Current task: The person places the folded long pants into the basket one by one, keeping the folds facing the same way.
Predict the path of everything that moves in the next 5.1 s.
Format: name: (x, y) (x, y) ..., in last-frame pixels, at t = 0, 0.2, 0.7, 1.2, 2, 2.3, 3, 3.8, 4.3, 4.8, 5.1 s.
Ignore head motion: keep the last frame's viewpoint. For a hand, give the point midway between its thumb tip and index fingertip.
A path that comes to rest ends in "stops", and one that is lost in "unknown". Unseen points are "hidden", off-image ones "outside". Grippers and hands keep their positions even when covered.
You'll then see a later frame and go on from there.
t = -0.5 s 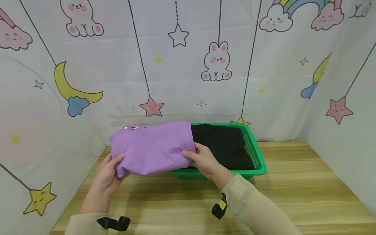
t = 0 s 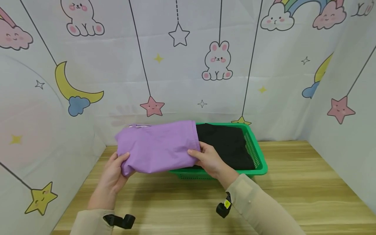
folded purple pants: (159, 147) (160, 147) (165, 145) (168, 145) (175, 143) (178, 143) (185, 141) (192, 140) (196, 139) (203, 139) (208, 140)
left hand: (128, 148) (130, 148) (134, 146) (137, 144) (145, 145) (148, 145) (154, 141) (162, 139) (166, 139) (172, 138) (178, 138)

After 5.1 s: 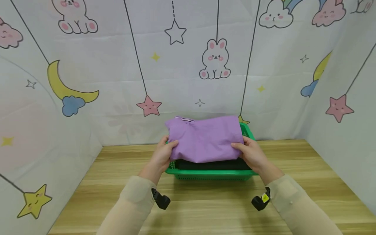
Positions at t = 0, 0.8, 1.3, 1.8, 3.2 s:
right hand: (227, 140) (232, 141) (234, 141) (240, 144) unknown

